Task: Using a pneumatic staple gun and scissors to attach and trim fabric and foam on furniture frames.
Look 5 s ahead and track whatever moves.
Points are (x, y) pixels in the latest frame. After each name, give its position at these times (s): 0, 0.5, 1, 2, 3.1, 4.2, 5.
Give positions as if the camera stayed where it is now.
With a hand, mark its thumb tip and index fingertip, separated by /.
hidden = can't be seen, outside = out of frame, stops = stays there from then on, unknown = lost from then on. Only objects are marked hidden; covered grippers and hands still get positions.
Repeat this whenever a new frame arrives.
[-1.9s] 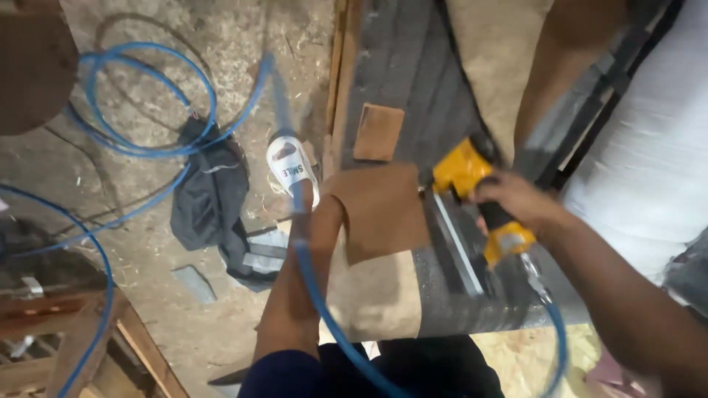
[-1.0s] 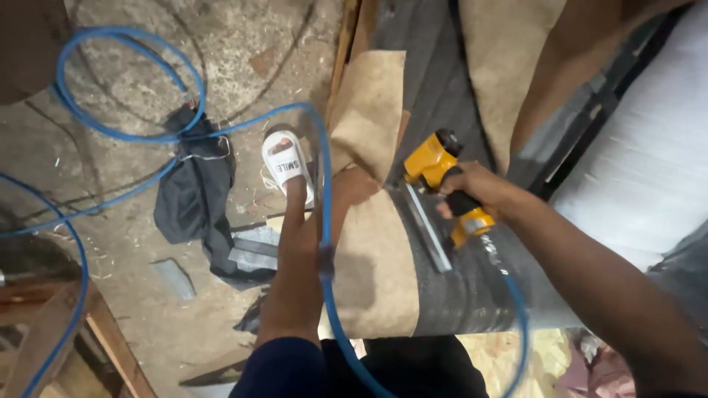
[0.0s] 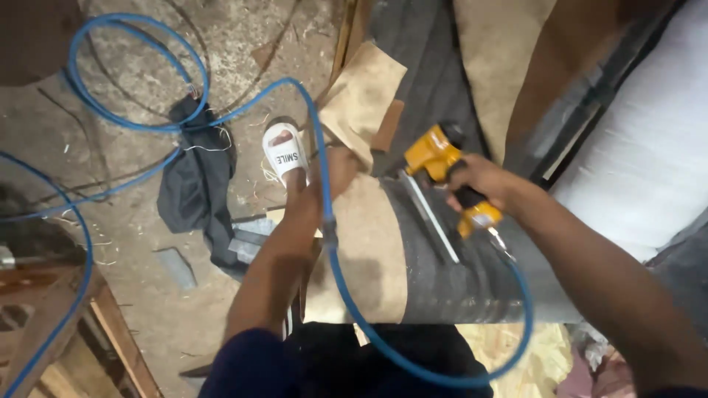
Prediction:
yellow pneumatic staple gun: (446, 177) (452, 265) (443, 282) (427, 348) (407, 367) (356, 338) outside
tan and brown fabric strip: (363, 227) (349, 234) (354, 245) (358, 212) (333, 232) (351, 250) (353, 229)
left hand: (335, 166)/(332, 156) (319, 228)/(320, 221) (312, 277)/(303, 257) (318, 236)/(317, 227) (283, 260)/(288, 245) (341, 303)/(404, 295) (346, 308)/(396, 280)
right hand: (444, 193)/(434, 184) (454, 281)/(445, 268) (447, 300)/(435, 277) (420, 371)/(417, 349) (390, 390)/(404, 359) (339, 343)/(349, 336) outside/(456, 397)

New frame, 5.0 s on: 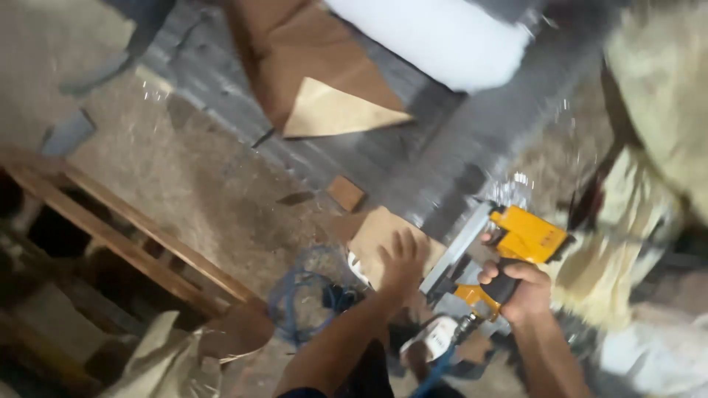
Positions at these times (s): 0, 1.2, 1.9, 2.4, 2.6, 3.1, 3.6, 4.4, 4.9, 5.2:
yellow pneumatic staple gun: (503, 256) (365, 128) (331, 113) stops
large black scissors: hidden outside (186, 7) (197, 20) (301, 99) (383, 138) (365, 144) (369, 163) (330, 185) (324, 193)
tan and brown fabric strip: (382, 243) (362, 226) (362, 226) (362, 226) (362, 226) (362, 226) (394, 254) (369, 242) (384, 246) (385, 242)
left hand: (423, 281)/(414, 234) (253, 235)/(238, 226) (254, 93)/(234, 88) (250, 95)/(230, 89) (243, 94)/(221, 86) (320, 256)/(312, 248) (338, 250)/(333, 244) (317, 211)/(322, 214) (324, 192)/(327, 193) (322, 202)/(323, 203)
right hand: (501, 272)/(486, 236) (353, 121)/(372, 120) (224, 18)/outside (222, 41)/(227, 39) (317, 142)/(318, 139) (362, 162)/(369, 169) (399, 140)/(383, 127) (394, 169)/(402, 150) (354, 192)/(351, 167) (346, 190)/(347, 185)

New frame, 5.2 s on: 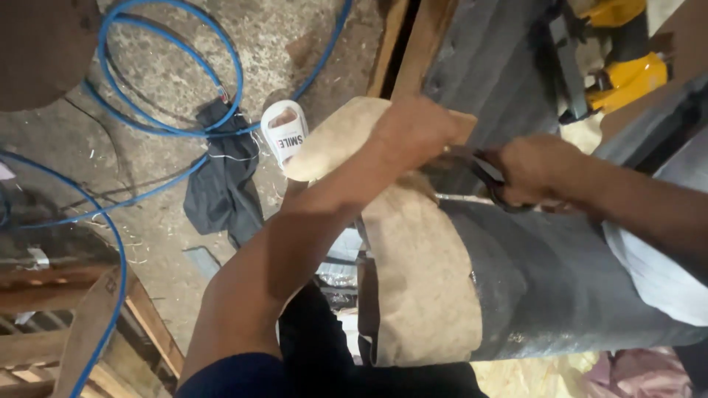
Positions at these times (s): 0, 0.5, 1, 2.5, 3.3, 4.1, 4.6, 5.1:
large black scissors: (476, 161) (425, 165) (445, 155) (435, 267) (440, 273) (525, 147) (527, 164) (516, 86)
tan and brown fabric strip: (423, 271) (411, 274) (414, 254) (413, 286) (421, 285) (430, 271) stops
tan fabric offcut: hidden hidden (233, 56) (200, 46) stops
left hand: (438, 136)/(434, 136) (409, 121)/(417, 119) (332, 111)/(307, 67) (399, 227)/(409, 218) (398, 228)/(401, 225) (380, 185)/(375, 189) (373, 175)/(367, 178) (376, 181)/(370, 184)
right hand: (490, 197)/(480, 165) (436, 191)/(441, 165) (455, 204)/(481, 193) (454, 278)/(441, 323) (447, 287)/(472, 323) (511, 185)/(538, 167) (508, 196)/(531, 182) (468, 164)/(493, 134)

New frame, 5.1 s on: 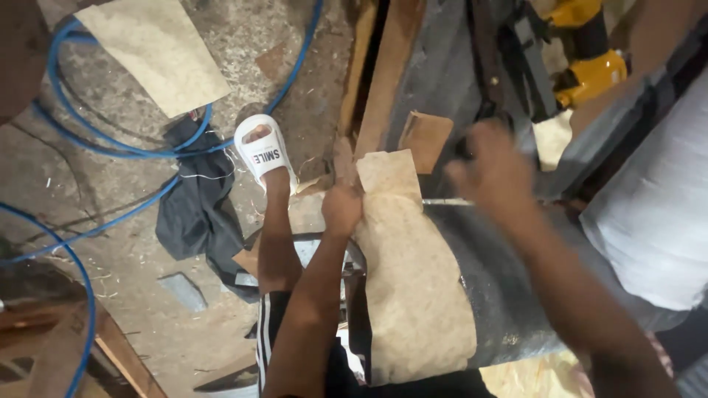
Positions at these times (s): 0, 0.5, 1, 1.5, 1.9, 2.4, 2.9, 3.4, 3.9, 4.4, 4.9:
yellow pneumatic staple gun: (572, 55) (572, 55) (572, 55) (572, 55) (572, 55) (572, 55) (572, 55) (572, 55) (586, 16) (594, 35) (589, 41)
tan and brown fabric strip: (415, 276) (416, 286) (414, 294) (407, 291) (411, 285) (438, 250) (443, 240) (444, 268) (435, 243) (443, 251) (440, 251)
left hand: (358, 188)/(352, 191) (350, 180)/(347, 182) (352, 196)/(351, 192) (344, 187)/(344, 186) (345, 183)/(344, 178) (342, 178)/(338, 162) (366, 173)/(369, 170) (362, 173)/(362, 178) (357, 165)/(354, 166) (359, 167)/(357, 167) (361, 172)/(355, 172)
right hand: (448, 166)/(471, 135) (381, 208)/(384, 200) (370, 218)/(369, 195) (367, 210)/(374, 208) (377, 218)/(405, 213) (371, 203)/(368, 186) (374, 189)/(381, 184) (388, 179)/(390, 173) outside/(585, 26) outside/(588, 6) (652, 23)/outside

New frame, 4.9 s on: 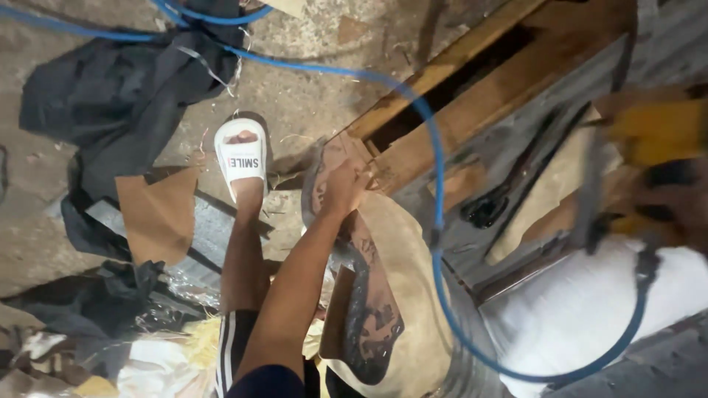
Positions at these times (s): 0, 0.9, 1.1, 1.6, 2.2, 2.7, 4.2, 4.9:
yellow pneumatic staple gun: (647, 171) (387, 178) (399, 177) (399, 173) (410, 163) outside (597, 303) (673, 322)
tan and brown fabric strip: (407, 282) (432, 259) (433, 257) (445, 259) (422, 254) (422, 302) stops
left hand: (371, 172)/(360, 169) (365, 170)/(362, 173) (370, 178)/(365, 174) (371, 174)/(368, 172) (345, 193)/(336, 180) (609, 265)/(602, 255) (494, 308)/(493, 303) outside
right hand: (701, 180)/(670, 154) (417, 194)/(391, 176) (404, 189)/(390, 178) (404, 187)/(413, 187) (420, 191)/(406, 174) outside (616, 316)/(606, 288) (688, 343)/(658, 303)

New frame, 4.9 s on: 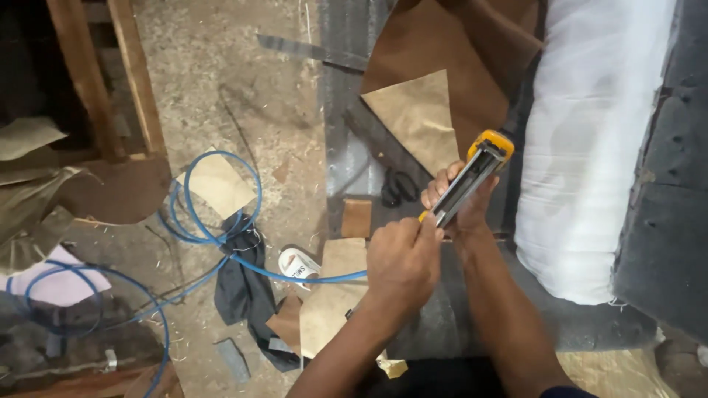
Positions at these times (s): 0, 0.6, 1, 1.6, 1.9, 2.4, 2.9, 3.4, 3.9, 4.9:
yellow pneumatic staple gun: (467, 182) (457, 178) (388, 196) (273, 239) (257, 274) (262, 291) (284, 300) (283, 292) (304, 269) (301, 318)
left hand: (443, 239)/(437, 217) (337, 313)/(309, 258) (317, 316)/(262, 253) outside/(204, 360) outside/(216, 389) (259, 375)/(209, 365) (264, 378)/(208, 361) (291, 381)/(250, 365) outside/(287, 381) outside
right hand: (501, 183)/(453, 178) (496, 165)/(449, 172) (404, 171)/(378, 173) (333, 189)/(310, 218) (300, 225)/(281, 253) (298, 240)/(286, 267) (325, 253)/(315, 263) (318, 255)/(307, 277) (310, 233)/(285, 264) (306, 298)/(277, 311)

